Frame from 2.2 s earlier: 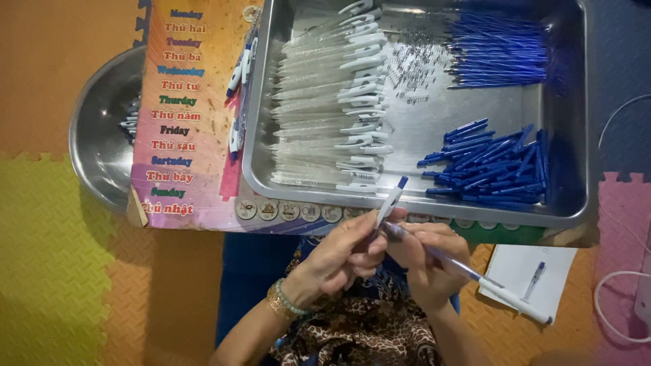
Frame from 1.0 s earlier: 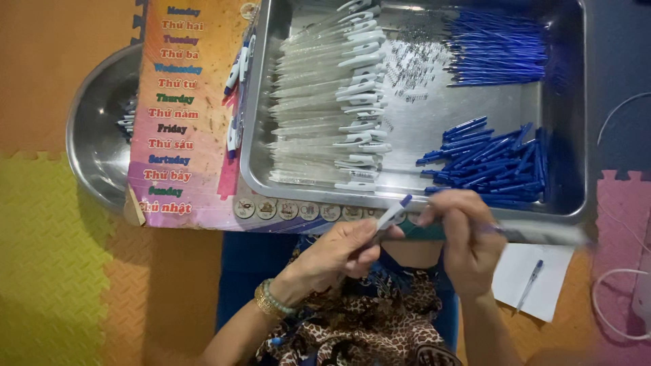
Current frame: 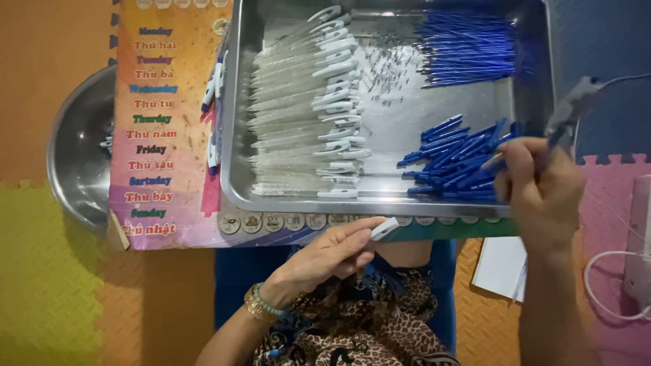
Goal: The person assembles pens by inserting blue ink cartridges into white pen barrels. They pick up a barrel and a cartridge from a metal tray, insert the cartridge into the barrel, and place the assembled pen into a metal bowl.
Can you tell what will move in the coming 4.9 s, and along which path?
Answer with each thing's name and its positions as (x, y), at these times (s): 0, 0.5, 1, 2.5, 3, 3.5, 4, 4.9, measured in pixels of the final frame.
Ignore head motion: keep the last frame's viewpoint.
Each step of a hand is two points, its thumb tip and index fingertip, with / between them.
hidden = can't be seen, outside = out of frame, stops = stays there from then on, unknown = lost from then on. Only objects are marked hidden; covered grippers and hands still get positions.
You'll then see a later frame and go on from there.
blue and white retractable pen: (557, 134) (516, 191) hidden (560, 19) (524, 31) (444, 61) (402, 64) (528, 236)
clear pen barrel with white clip: (351, 247) (365, 238) (539, 239) (347, 125) (353, 109) (344, 83) (307, 150) hidden
left hand: (368, 234)/(391, 219) (381, 238)/(395, 221) (525, 242)/(501, 246) (365, 118)/(386, 105) (375, 104)/(393, 99) (345, 83)/(360, 79) (314, 157)/(321, 147) (212, 95)/(206, 102)
right hand: (513, 143)/(500, 159) (484, 187)/(477, 201) (491, 259)/(492, 236) (507, 44)/(506, 57) (490, 43)/(481, 42) (407, 84)/(399, 80) (388, 93)/(386, 86) (461, 216)/(451, 215)

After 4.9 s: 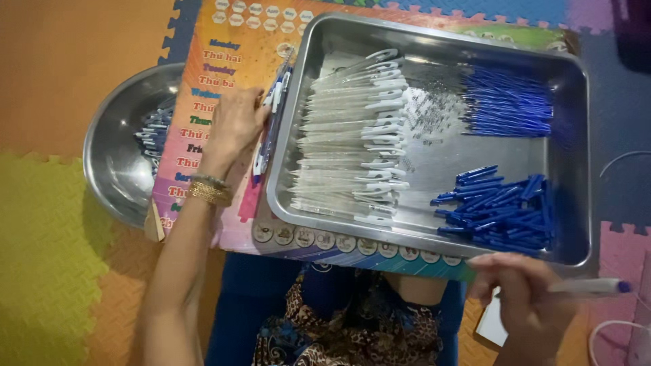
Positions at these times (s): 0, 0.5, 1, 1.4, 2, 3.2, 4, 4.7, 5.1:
blue and white retractable pen: (565, 290) (527, 278) (426, 277) (390, 281) (492, 300) (448, 354) (520, 270) (541, 203) (492, 227)
clear pen barrel with white clip: (273, 89) (228, 89) (362, 276) (376, 246) (379, 281) (380, 291) (371, 305) (383, 293) (405, 268)
blue plastic pen plunger: hidden hidden hidden hidden hidden hidden (437, 272) (510, 221) hidden
left hand: (266, 109)/(261, 114) (200, 109)/(204, 102) (330, 243)/(344, 232) (374, 251)/(376, 209) (379, 280)/(394, 254) (384, 287)/(393, 263) (391, 298)/(417, 268) (393, 288)/(416, 262) (420, 273)/(429, 253)
right hand: (498, 261)/(488, 258) (485, 264)/(472, 256) (397, 281)/(373, 266) (382, 281)/(383, 253) (419, 281)/(430, 280) (394, 297)/(403, 291) (465, 250)/(459, 258) (526, 217)/(521, 213) (467, 245)/(434, 241)

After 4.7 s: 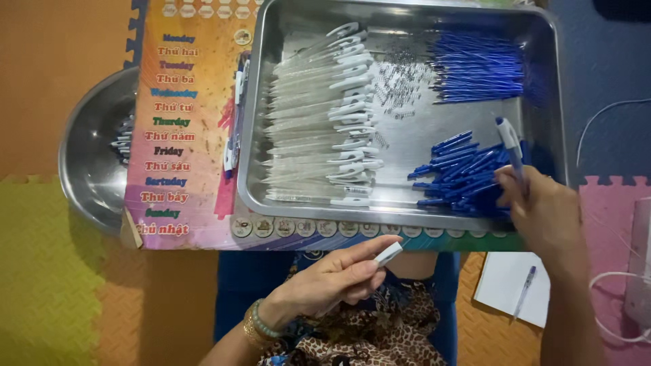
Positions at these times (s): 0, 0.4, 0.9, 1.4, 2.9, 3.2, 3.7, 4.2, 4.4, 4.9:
blue and white retractable pen: (517, 163) (467, 193) (455, 187) (537, 135) (540, 71) (536, 62) (456, 90) (409, 74) (414, 59) (475, 221)
clear pen barrel with white clip: (361, 272) (383, 240) (401, 230) (352, 202) (375, 113) (382, 86) (306, 46) (327, 46) hidden hidden
thin blue ink cartridge: hidden hidden hidden (438, 177) (463, 101) (461, 103) hidden hidden hidden hidden
left hand: (373, 266)/(397, 237) (398, 248)/(406, 227) (414, 242)/(414, 243) (372, 208)/(395, 181) (393, 122)/(393, 118) (390, 86)/(391, 88) (328, 46)/(330, 50) (346, 48)/(351, 43) (335, 51)/(338, 20) (246, 121)/(238, 126)
right hand: (503, 179)/(498, 176) (444, 214)/(413, 214) (419, 221)/(413, 225) (471, 164)/(465, 164) (494, 96)/(490, 98) (496, 77)/(492, 81) (436, 121)/(424, 115) (393, 101)/(388, 98) (392, 86)/(391, 80) (445, 236)/(423, 223)

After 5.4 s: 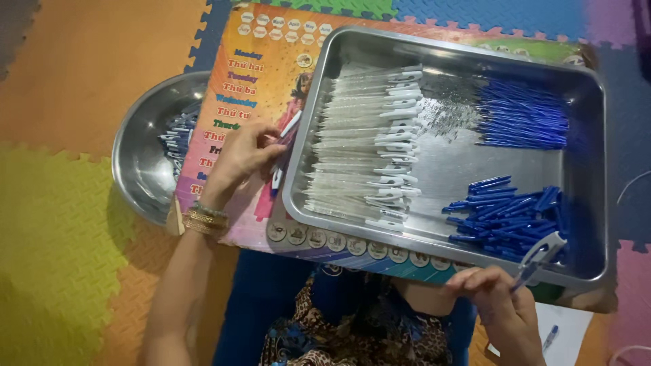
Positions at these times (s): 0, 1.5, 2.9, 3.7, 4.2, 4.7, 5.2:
blue and white retractable pen: (527, 272) (491, 270) (532, 302) (623, 200) (561, 201) (493, 194) (494, 194)
clear pen barrel with white clip: (277, 140) (380, 258) (401, 268) (399, 276) (408, 280) (421, 209) (419, 190)
left hand: (286, 149)/(280, 140) (388, 238)/(412, 234) (404, 257)/(424, 241) (415, 267)/(437, 248) (422, 274)/(444, 250) (434, 213)/(432, 215) (440, 191)/(415, 193)
right hand: (495, 275)/(466, 286) (427, 250)/(427, 244) (464, 270)/(455, 271) (563, 209)/(543, 212) (551, 220)/(565, 208) (466, 197)/(445, 208) (465, 198)/(446, 195)

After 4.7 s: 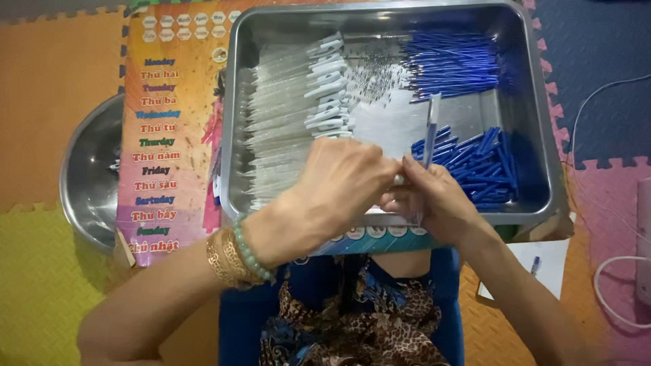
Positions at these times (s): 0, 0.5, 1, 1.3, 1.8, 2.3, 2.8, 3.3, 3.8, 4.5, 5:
blue and white retractable pen: (428, 150) (429, 150) (485, 123) (496, 123) (484, 92) (497, 54) (494, 95) (505, 144) (545, 170) (439, 221) (441, 211)
clear pen barrel with white clip: (361, 183) (351, 165) (316, 156) (320, 155) (372, 122) (368, 76) (295, 81) hidden hidden hidden hidden
clear pen barrel with white clip: hidden hidden hidden hidden hidden hidden hidden (208, 147) (169, 112) (312, 206) (329, 218)
thin blue ink cartridge: hidden hidden (407, 158) (412, 156) (420, 132) (447, 81) stops
left hand: (374, 183)/(372, 186) (372, 160)/(345, 168) (334, 161)/(342, 159) (342, 168)/(350, 157) (385, 130)/(387, 126) (371, 57)/(371, 78) (308, 96)/(309, 77) (224, 143)/(224, 135) (196, 145)/(199, 132) (322, 220)/(341, 192) (339, 224)/(363, 201)
right hand: (403, 160)/(387, 176) (402, 161)/(385, 162) (439, 156)/(426, 154) (449, 152)/(438, 151) (443, 129)/(434, 125) (470, 77)/(467, 78) (477, 116)/(470, 106) (479, 162)/(471, 155) (509, 158)/(478, 178) (379, 223)/(381, 221) (378, 212)/(385, 205)

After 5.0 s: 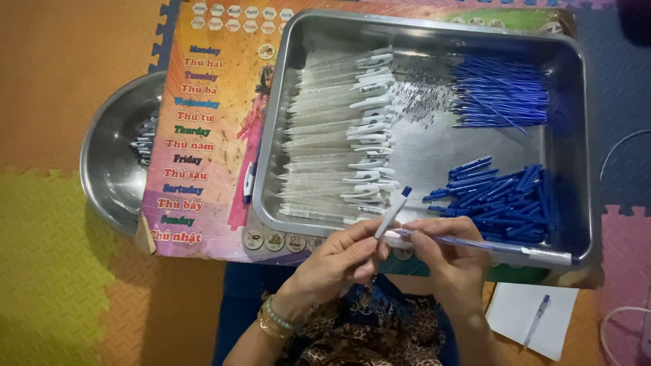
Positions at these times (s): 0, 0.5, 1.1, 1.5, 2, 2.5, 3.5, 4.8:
blue and white retractable pen: (486, 246) (486, 250) (464, 299) (492, 278) (510, 282) (501, 294) (597, 175) (480, 172)
clear pen barrel with white clip: (376, 239) (381, 246) (383, 240) (391, 241) (393, 255) (393, 257) (399, 260) (425, 201)
left hand: (374, 241)/(400, 221) (381, 247)/(401, 219) (384, 248)/(392, 213) (391, 250)/(401, 214) (398, 256)/(419, 227) (399, 257)/(413, 221) (408, 262)/(430, 230) (438, 194)/(414, 198)
right hand: (416, 236)/(425, 230) (413, 238)/(424, 232) (396, 251)/(413, 246) (416, 241)/(430, 241) (436, 251)/(448, 251) (420, 253)/(434, 251) (546, 186)/(527, 199) (453, 167)/(442, 182)

